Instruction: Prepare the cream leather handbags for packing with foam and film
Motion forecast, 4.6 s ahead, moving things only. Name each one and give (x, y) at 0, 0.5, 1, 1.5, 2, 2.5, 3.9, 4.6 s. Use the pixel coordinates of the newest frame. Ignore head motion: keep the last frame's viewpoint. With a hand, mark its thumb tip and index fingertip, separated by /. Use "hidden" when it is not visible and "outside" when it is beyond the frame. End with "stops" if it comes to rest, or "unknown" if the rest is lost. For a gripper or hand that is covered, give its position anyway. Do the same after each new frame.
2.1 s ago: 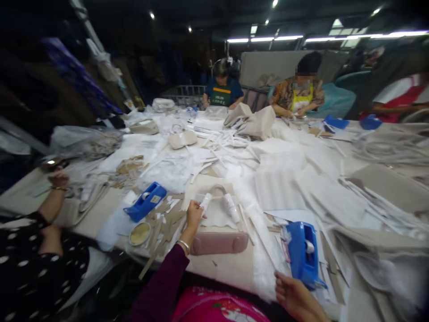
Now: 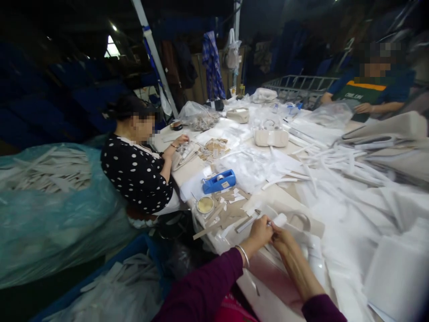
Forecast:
cream leather handbag: (282, 259) (279, 253) (279, 253) (279, 253) (279, 250) (280, 246) (272, 222) (295, 251)
left hand: (271, 227)/(274, 224) (199, 238)/(199, 228) unknown

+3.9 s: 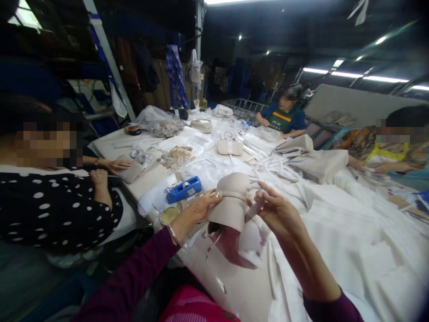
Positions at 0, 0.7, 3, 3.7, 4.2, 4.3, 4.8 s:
cream leather handbag: (235, 219) (253, 242) (257, 233) (234, 249) (233, 246) stops
right hand: (263, 193)/(262, 185) (283, 204)/(281, 202) (269, 216)/(269, 208) (255, 220)/(250, 210) (255, 226)/(249, 217) (252, 230)/(246, 222) (250, 232)/(245, 223)

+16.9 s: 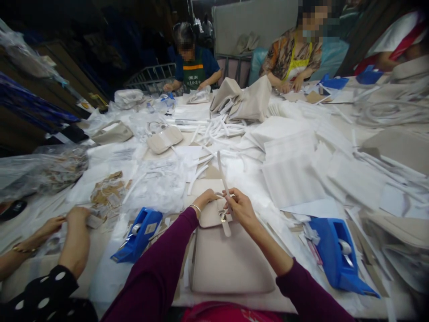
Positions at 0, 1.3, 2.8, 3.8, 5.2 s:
cream leather handbag: (229, 246) (230, 300) outside (201, 297) outside
single leather hang tag: (225, 186) (232, 269) (205, 231) (187, 208) (189, 236)
left hand: (222, 195)/(218, 197) (222, 219)/(220, 218) (195, 213)/(194, 218) (187, 233)/(197, 232) (185, 230)/(184, 230)
right hand: (224, 196)/(223, 195) (225, 251)/(223, 232) (205, 237)/(208, 236) (197, 226)/(195, 214) (198, 236)/(194, 236)

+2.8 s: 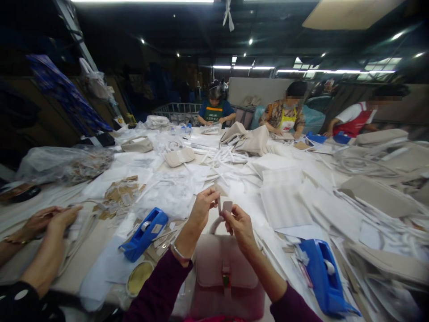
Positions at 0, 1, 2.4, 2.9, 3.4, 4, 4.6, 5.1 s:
cream leather handbag: (227, 273) (217, 255) (225, 269) (223, 259) (220, 231) (222, 268) (228, 270) (230, 270)
single leather hang tag: (225, 207) (213, 194) (214, 210) (211, 208) (212, 209) (207, 200) (226, 193) (237, 189)
left hand: (221, 193)/(219, 198) (213, 207)/(218, 209) (213, 203)/(211, 205) (208, 202)/(207, 203) (207, 202)/(206, 205) (205, 192)/(205, 192) (219, 204)/(230, 209) (226, 207)/(232, 216)
right hand: (225, 211)/(225, 214) (217, 208)/(215, 202) (218, 213)/(216, 212) (214, 213)/(217, 210) (211, 208)/(217, 209) (223, 213)/(217, 215) (224, 198)/(223, 199) (233, 193)/(231, 193)

